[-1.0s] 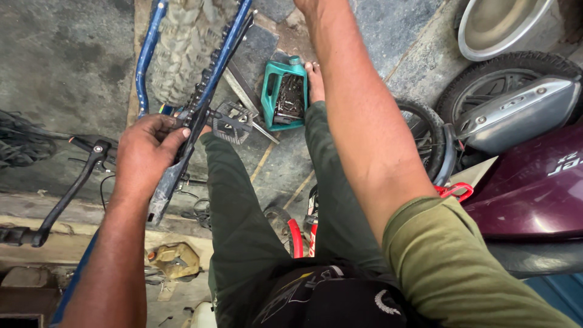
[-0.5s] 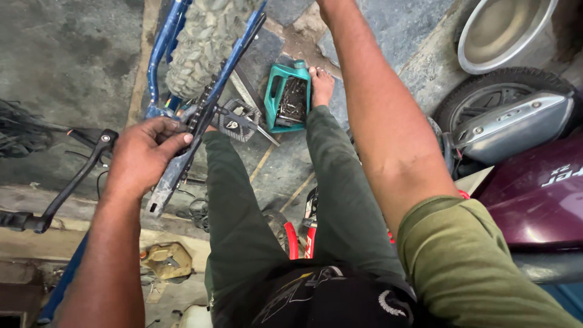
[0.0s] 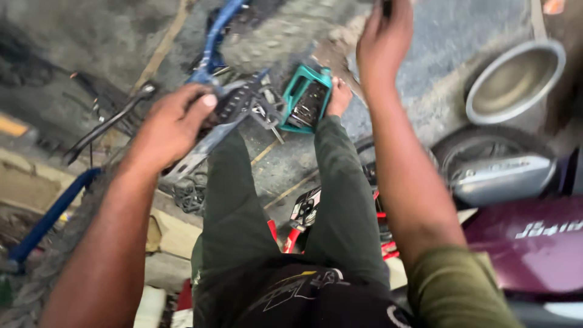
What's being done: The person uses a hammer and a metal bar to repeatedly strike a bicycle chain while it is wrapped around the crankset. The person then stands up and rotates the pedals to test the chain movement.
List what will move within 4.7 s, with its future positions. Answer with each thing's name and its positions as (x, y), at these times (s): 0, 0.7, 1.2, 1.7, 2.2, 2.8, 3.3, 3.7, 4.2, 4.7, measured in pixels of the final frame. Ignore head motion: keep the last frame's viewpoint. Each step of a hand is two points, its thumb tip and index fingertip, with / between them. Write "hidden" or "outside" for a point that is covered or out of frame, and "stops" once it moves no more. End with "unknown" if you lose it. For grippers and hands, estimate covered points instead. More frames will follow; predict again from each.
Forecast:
blue bicycle: (214, 77) (181, 108) (182, 112) (179, 114) (177, 113) (180, 112) (180, 112) (174, 111) (175, 115) (196, 111)
left hand: (210, 100)/(210, 99) (181, 147)/(182, 136) (197, 157)/(198, 143) (199, 161)/(200, 144) (199, 172)/(193, 142) (199, 170)/(196, 140) (196, 171)/(199, 144) (197, 163)/(190, 155) (189, 166)/(185, 157) (178, 161)/(182, 152)
right hand: outside (229, 121)/(227, 119) (245, 123)/(232, 126) (236, 134)/(226, 130) (238, 144)/(233, 137) (244, 146)/(230, 134) (242, 147)/(231, 129) (241, 139)/(232, 114) (248, 111)/(238, 97) (317, 115)/(320, 107)

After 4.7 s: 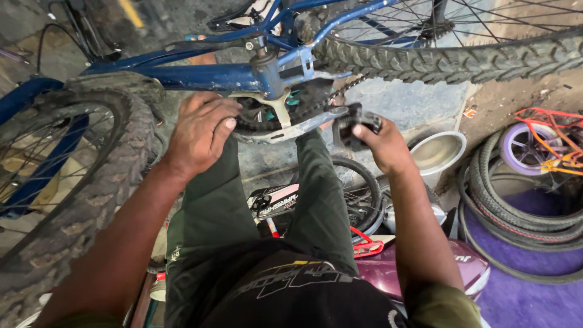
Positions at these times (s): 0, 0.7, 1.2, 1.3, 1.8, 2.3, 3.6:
blue bicycle: (255, 77) (254, 77) (247, 77) (244, 76) (253, 68) (286, 76) (334, 87)
left hand: (231, 120)/(235, 112) (241, 109)/(227, 111) (230, 104)/(216, 101) (228, 103)/(213, 99) (214, 91)/(196, 42) (219, 88)/(222, 77) (318, 127)/(336, 107)
right hand: (356, 128)/(352, 121) (349, 133)/(352, 124) (341, 131)/(343, 122) (339, 132)/(341, 124) (325, 127)/(336, 114) (327, 129)/(340, 115) (331, 155)/(332, 151)

